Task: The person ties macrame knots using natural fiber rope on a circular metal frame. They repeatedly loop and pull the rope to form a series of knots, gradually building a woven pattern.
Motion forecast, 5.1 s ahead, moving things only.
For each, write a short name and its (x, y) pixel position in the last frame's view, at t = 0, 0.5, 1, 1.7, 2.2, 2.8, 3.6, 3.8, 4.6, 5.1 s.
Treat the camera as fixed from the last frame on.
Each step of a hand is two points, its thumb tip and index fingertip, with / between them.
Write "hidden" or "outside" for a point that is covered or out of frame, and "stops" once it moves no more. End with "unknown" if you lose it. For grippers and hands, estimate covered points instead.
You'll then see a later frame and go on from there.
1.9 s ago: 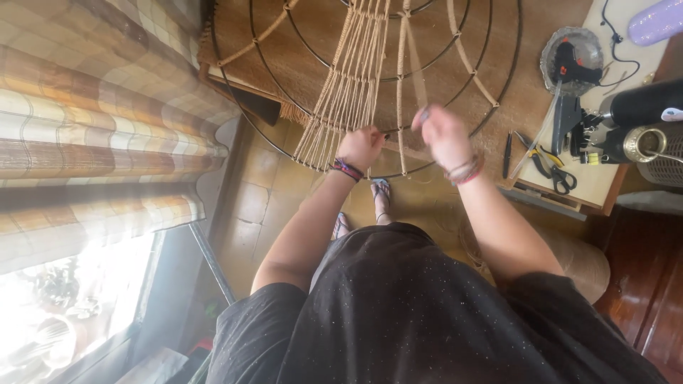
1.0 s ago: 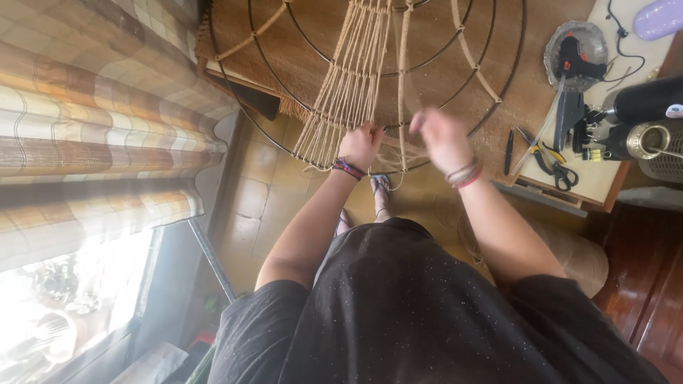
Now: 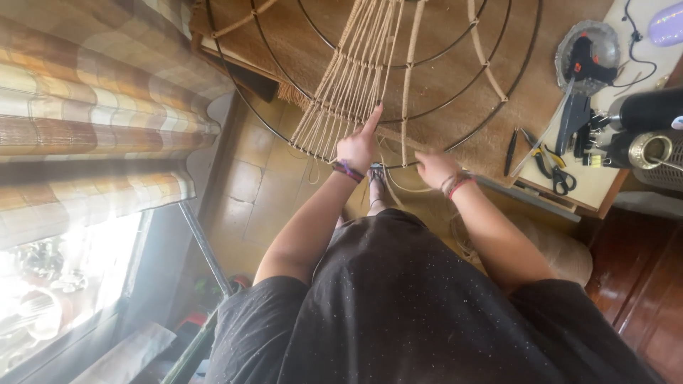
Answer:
tan natural fiber rope strand: (403, 141) (409, 137) (383, 81) (382, 79) (389, 82) (377, 116) (420, 132) (409, 127) (415, 124) (410, 136)
left hand: (369, 136)/(381, 108) (381, 126)/(380, 93) (385, 122)/(376, 96) (384, 123)/(379, 94) (402, 106)/(401, 94) (372, 131)/(384, 124) (395, 160)/(388, 167) (390, 162)/(384, 162) (385, 165)/(376, 170) (384, 168)/(374, 169)
right hand: (419, 167)/(414, 161) (419, 108)/(410, 101) (384, 76)/(387, 70) (381, 77)/(387, 74) (393, 76)/(386, 65) (385, 141)/(381, 144) (412, 196)/(413, 191) (413, 147)/(405, 147) (407, 159)/(396, 160) (409, 158)/(402, 160)

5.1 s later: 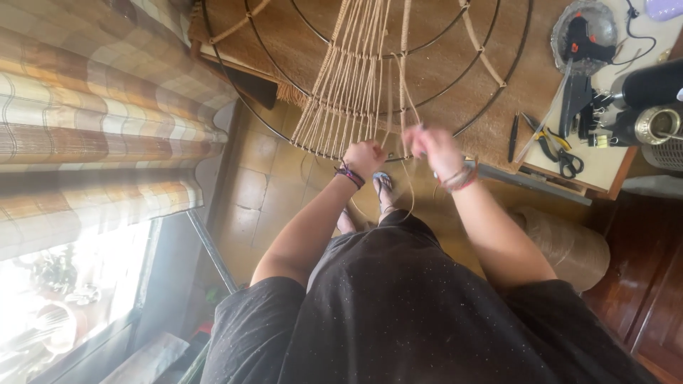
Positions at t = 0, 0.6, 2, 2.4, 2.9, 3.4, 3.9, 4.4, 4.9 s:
tan natural fiber rope strand: (412, 117) (394, 172) (411, 111) (426, 115) (416, 109) (381, 125) (378, 106) (392, 158) (393, 128)
left hand: (389, 153)/(378, 155) (376, 138)/(386, 152) (389, 161)/(375, 161) (391, 156)/(379, 161) (389, 153)/(378, 158) (367, 150)/(369, 139) (375, 153)/(375, 131) (376, 148)/(383, 148) (375, 160)/(379, 139)
right hand: (412, 139)/(406, 142) (405, 194)/(404, 203) (408, 151)/(400, 159) (409, 157)/(398, 159) (422, 126)/(405, 120) (409, 128)/(399, 115) (374, 65)/(385, 86) (413, 167)/(409, 165) (427, 162)/(424, 166)

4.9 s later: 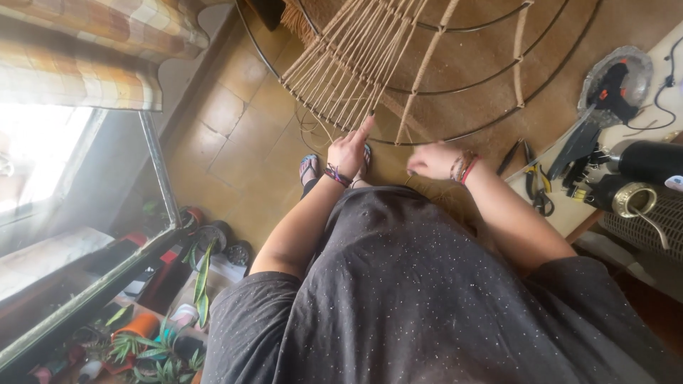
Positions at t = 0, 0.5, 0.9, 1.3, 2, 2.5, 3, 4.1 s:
tan natural fiber rope strand: (393, 112) (388, 108) (379, 96) (376, 99) (390, 99) (370, 138) (359, 167) (361, 170)
left hand: (361, 138)/(373, 118) (364, 129)/(375, 109) (374, 132)/(372, 104) (368, 136)/(373, 110) (381, 141)/(393, 127) (356, 141)/(368, 141) (357, 150)/(365, 156) (355, 166)/(355, 168)
right hand: (413, 162)/(409, 164) (416, 124)/(407, 127) (393, 101)/(391, 91) (380, 100)/(382, 94) (411, 89)/(400, 72) (359, 170)/(354, 178) (361, 198)/(361, 199) (368, 177)/(364, 172)

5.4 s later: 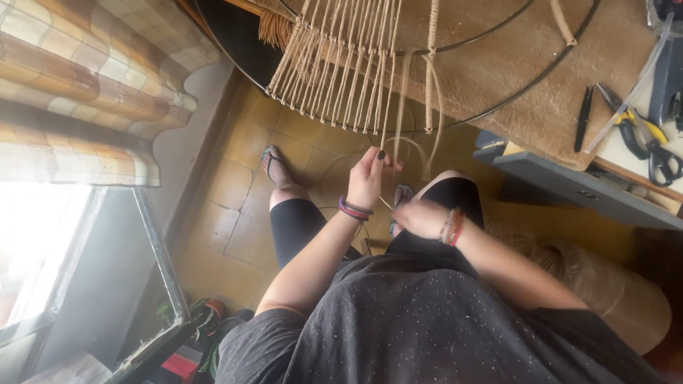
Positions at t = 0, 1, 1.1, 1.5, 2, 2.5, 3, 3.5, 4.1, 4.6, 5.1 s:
tan natural fiber rope strand: (397, 149) (400, 150) (409, 159) (400, 144) (387, 141) (394, 144) (399, 176) (387, 149) (402, 149) (395, 153) (407, 116)
left hand: (383, 152)/(390, 162) (375, 149)/(391, 156) (379, 143)/(402, 156) (392, 151)/(387, 170) (386, 153)/(396, 172) (384, 154)/(395, 166) (388, 151)/(402, 166) (387, 151)/(392, 174) (393, 155)/(392, 176) (391, 156)/(387, 163) (380, 152)/(390, 159)
right hand: (397, 206)/(400, 210) (395, 217)/(395, 222) (402, 209)/(402, 212) (412, 136)/(398, 130) (407, 200)/(411, 204) (409, 194)/(407, 201) (414, 191)/(403, 191) (418, 182)/(415, 186) (416, 187)/(404, 183) (416, 190)/(407, 187) (439, 36)/(428, 52)

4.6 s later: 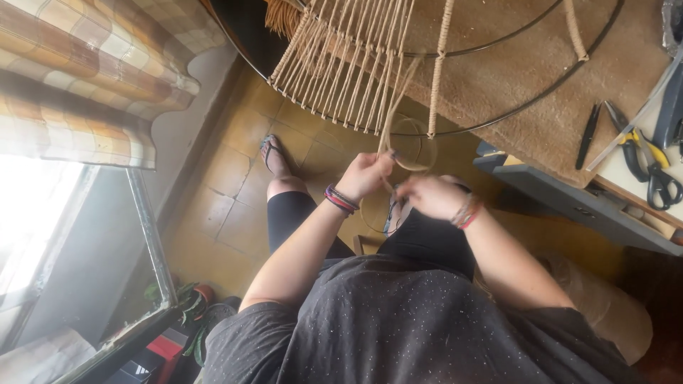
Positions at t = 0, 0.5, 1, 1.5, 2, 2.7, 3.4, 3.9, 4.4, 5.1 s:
tan natural fiber rope strand: (395, 155) (410, 118) (391, 169) (393, 150) (395, 117) (442, 166) (390, 165) (401, 160) (434, 164) (396, 156)
left hand: (390, 158)/(386, 164) (379, 153)/(389, 161) (382, 139)/(393, 142) (383, 140)/(392, 148) (387, 87)/(396, 90) (384, 155)/(397, 162) (390, 169)/(394, 194) (391, 177)/(389, 194) (396, 184)/(384, 194) (388, 176)/(387, 194)
right hand: (412, 194)/(404, 190) (449, 38)/(437, 54) (404, 201)/(398, 194) (417, 150)/(404, 150) (398, 115)/(394, 126) (448, 205)/(433, 208) (410, 227)/(410, 232) (410, 223)/(403, 217) (419, 204)/(403, 192) (408, 220)/(401, 213)

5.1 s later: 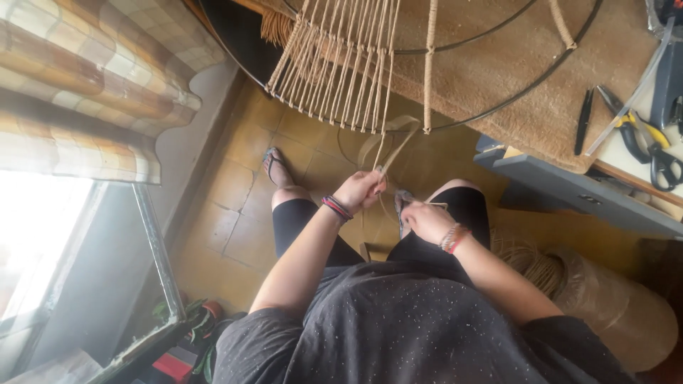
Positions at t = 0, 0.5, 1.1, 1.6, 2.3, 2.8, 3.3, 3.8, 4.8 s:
tan natural fiber rope strand: (393, 155) (392, 157) (391, 154) (401, 165) (400, 165) (382, 173) (386, 165) (376, 157) (392, 88)
left hand: (385, 174)/(386, 193) (385, 175)/(386, 194) (383, 172)/(380, 186) (386, 174)/(378, 190) (382, 180)/(368, 184) (383, 174)/(374, 185) (385, 174)/(384, 191) (372, 169)/(383, 178) (375, 163)/(376, 156)
right hand: (409, 217)/(401, 211) (410, 221)/(411, 214) (398, 198)/(395, 170) (406, 212)/(403, 208) (415, 185)/(401, 182) (408, 209)/(406, 211) (413, 214)/(411, 217) (411, 203)/(397, 194) (401, 90)/(395, 94)

